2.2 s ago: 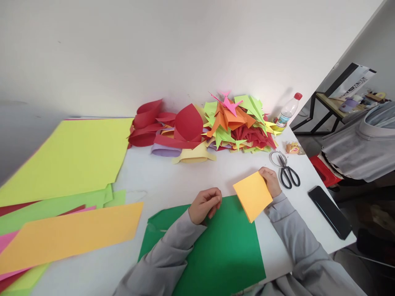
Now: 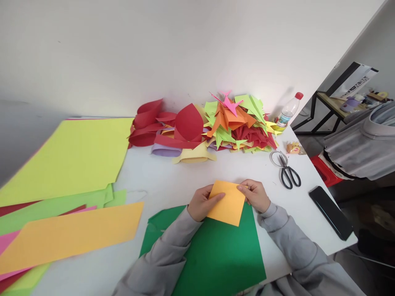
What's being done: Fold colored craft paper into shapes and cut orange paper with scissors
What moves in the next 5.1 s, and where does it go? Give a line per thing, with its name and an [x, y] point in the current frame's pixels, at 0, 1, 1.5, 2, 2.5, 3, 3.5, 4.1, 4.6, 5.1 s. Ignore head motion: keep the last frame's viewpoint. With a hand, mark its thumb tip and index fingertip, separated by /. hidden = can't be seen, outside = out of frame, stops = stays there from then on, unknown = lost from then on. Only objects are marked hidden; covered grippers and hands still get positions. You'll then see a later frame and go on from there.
folded orange paper: [226, 203] [228, 190] [229, 186] [227, 189] [232, 186] [233, 186] [231, 184] [232, 181] [244, 194] [231, 212]
left hand: [227, 195]/[226, 191] [215, 183]/[214, 186] [211, 179]/[209, 179] [228, 194]/[223, 206] [231, 209]/[220, 174] [231, 210]/[225, 177] [227, 203]/[223, 177] [211, 192]/[219, 176] [196, 181]/[225, 177] [226, 200]/[231, 184]
right hand: [237, 186]/[238, 191] [245, 178]/[243, 184] [247, 176]/[245, 182] [241, 182]/[240, 186] [246, 178]/[243, 186] [250, 178]/[239, 186] [240, 194]/[240, 187] [254, 176]/[250, 175] [251, 180]/[248, 178] [251, 177]/[247, 178]

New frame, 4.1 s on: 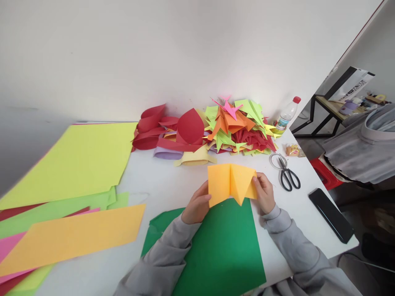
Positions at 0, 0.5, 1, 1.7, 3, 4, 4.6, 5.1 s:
folded orange paper: [232, 183] [243, 196] [231, 213] [234, 200] [224, 181] stops
left hand: [211, 194]/[219, 178] [196, 183]/[225, 180] [226, 201]/[231, 186] [221, 190]/[219, 193] [216, 204]/[223, 196] [225, 213]/[228, 199] stops
right hand: [254, 178]/[249, 177] [250, 182]/[248, 180] [250, 179]/[246, 180] [248, 182]/[250, 173] [239, 202]/[235, 194] [239, 182]/[239, 181] stops

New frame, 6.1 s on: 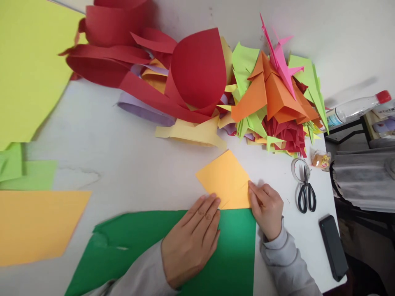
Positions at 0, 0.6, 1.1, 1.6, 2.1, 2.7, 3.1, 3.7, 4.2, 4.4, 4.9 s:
left hand: [220, 228]/[223, 214] [224, 229]/[227, 217] [224, 230]/[226, 216] [226, 223]/[232, 209] [230, 224]/[231, 210] [229, 222]/[232, 210] [229, 222]/[233, 209] [227, 223]/[229, 212] stops
right hand: [253, 190]/[248, 183] [253, 189]/[248, 182] [237, 202]/[249, 182] [233, 204]/[251, 183] [238, 202]/[251, 184] [235, 214]/[243, 194] [231, 223]/[231, 204] [248, 221]/[244, 207] [271, 218]/[265, 209] [276, 216]/[271, 208] [285, 217]/[281, 209]

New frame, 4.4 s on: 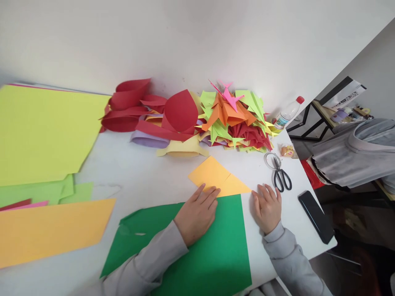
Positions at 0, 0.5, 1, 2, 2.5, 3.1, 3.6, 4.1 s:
folded orange paper: [217, 178] [216, 178] [213, 176] [202, 180] [200, 180] [201, 180] [217, 185] [203, 187]
left hand: [217, 209]/[217, 203] [216, 207]/[218, 203] [215, 203]/[219, 200] [209, 201]/[222, 200] [207, 200]/[216, 199] [206, 199]/[214, 200] [207, 202]/[215, 200] [213, 211]/[219, 208]
right hand: [255, 196]/[252, 193] [262, 194]/[258, 189] [229, 200]/[228, 192] [228, 196]/[223, 195] [241, 186]/[238, 188] [242, 185]/[242, 190] [242, 201]/[236, 192] [224, 204]/[219, 202]

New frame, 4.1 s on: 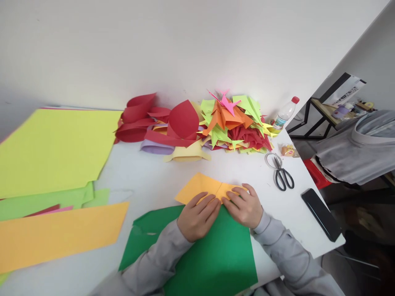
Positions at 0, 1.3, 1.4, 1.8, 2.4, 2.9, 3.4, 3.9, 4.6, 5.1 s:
folded orange paper: [206, 188] [195, 188] [195, 185] [206, 182] [217, 176] [211, 181] [211, 181] [200, 185] [210, 191] [225, 217]
left hand: [216, 210]/[222, 207] [216, 206]/[222, 206] [216, 208]/[223, 207] [215, 206]/[220, 205] [206, 200]/[211, 200] [211, 200]/[216, 201] [210, 202]/[218, 200] [214, 208]/[223, 207] [207, 215]/[218, 211] [209, 223]/[217, 227]
right hand: [226, 203]/[222, 201] [225, 202]/[220, 202] [224, 203]/[220, 203] [226, 201]/[223, 202] [238, 192]/[234, 192] [232, 197]/[230, 196] [234, 196]/[230, 195] [223, 205]/[221, 205] [244, 186]/[238, 181] [237, 189]/[230, 179]

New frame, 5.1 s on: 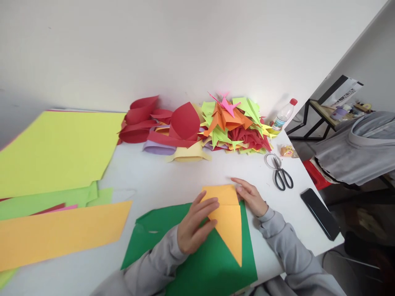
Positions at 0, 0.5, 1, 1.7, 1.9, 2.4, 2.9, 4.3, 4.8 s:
folded orange paper: [225, 215] [208, 184] [222, 184] [223, 178] stops
left hand: [210, 220]/[217, 224] [191, 183]/[186, 186] [205, 191]/[209, 184] [212, 203]/[218, 194] [216, 205]/[220, 195] [219, 207]/[221, 199] [218, 206]/[222, 199] [207, 206]/[217, 201] [207, 204]/[218, 199]
right hand: [237, 188]/[231, 179] [228, 213]/[227, 194] [230, 200]/[222, 197] [227, 188]/[230, 185] [229, 180]/[235, 178] [234, 177]/[237, 178] [235, 179]/[231, 177] [236, 180]/[230, 177] [232, 180]/[230, 176]

